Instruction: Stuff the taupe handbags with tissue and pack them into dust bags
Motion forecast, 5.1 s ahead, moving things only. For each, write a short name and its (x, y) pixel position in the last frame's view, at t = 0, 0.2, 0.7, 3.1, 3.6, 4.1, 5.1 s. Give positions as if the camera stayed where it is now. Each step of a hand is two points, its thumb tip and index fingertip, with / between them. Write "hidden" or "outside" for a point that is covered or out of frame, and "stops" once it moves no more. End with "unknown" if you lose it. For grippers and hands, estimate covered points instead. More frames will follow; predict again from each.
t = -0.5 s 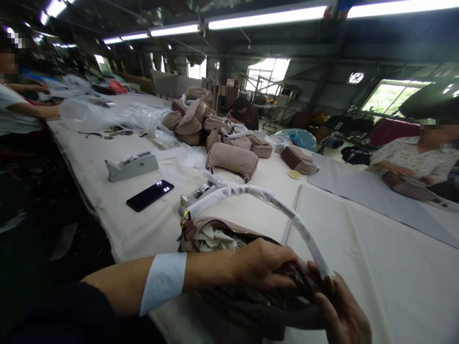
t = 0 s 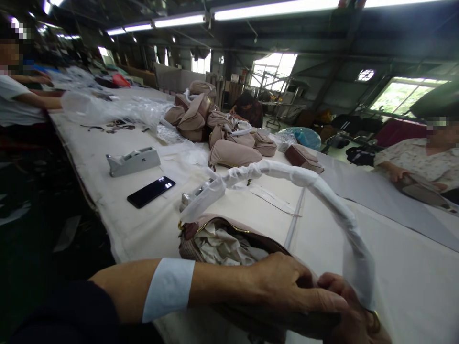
taupe handbag with wrapped handle: (251, 291) (255, 296) (253, 284) (255, 265) (265, 278) (272, 286) (278, 277)
left hand: (336, 302)/(310, 305) (323, 319)/(315, 320) (294, 266)/(289, 270) (240, 238)/(234, 231) (251, 243)/(244, 236) (254, 238)/(244, 235) (234, 216)/(231, 219)

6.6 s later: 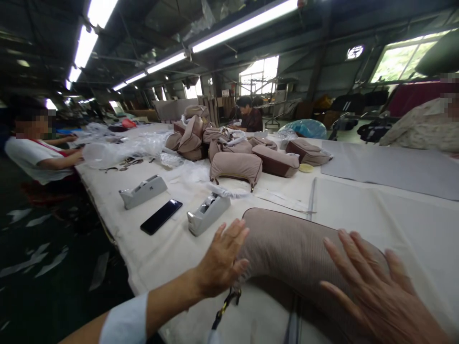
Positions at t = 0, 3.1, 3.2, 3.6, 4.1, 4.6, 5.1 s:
taupe handbag with wrapped handle: (301, 263) (242, 162) stops
taupe handbag with wrapped handle: hidden hidden hidden hidden outside (303, 339) (285, 315)
coiled black strap: hidden hidden hidden outside (330, 312) (324, 266) (316, 264)

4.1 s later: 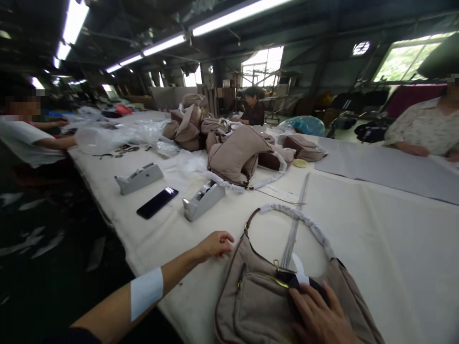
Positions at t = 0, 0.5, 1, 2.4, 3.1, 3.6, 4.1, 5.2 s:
taupe handbag with wrapped handle: (287, 311) (280, 301) (259, 283) (220, 258) (206, 260) stops
coiled black strap: (307, 286) (304, 247) (299, 243) (261, 243) stops
white tissue paper sheet: (377, 248) (377, 248) (377, 248) (377, 248) (394, 287) (349, 287) (316, 287) (371, 298)
left hand: (232, 251)/(234, 244) (283, 283)/(279, 273) (241, 294)/(252, 304) (218, 307)/(234, 316) (292, 300)/(297, 300) unknown
right hand: (300, 315)/(290, 294) (300, 260)/(291, 249) (301, 260)/(285, 252) outside/(306, 334) outside/(324, 341) unknown

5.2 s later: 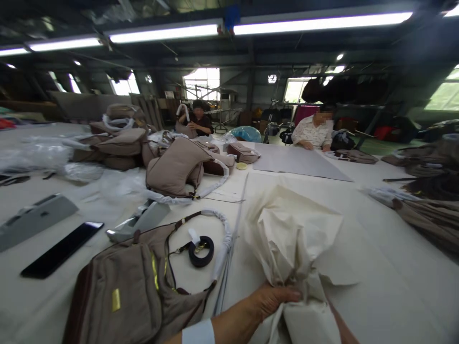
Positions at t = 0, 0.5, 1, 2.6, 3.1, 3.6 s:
white tissue paper sheet: (298, 258) (184, 245) (207, 241) hidden hidden (205, 240)
left hand: (307, 302)/(312, 287) (209, 276)/(208, 259) (225, 295)/(234, 288) unknown

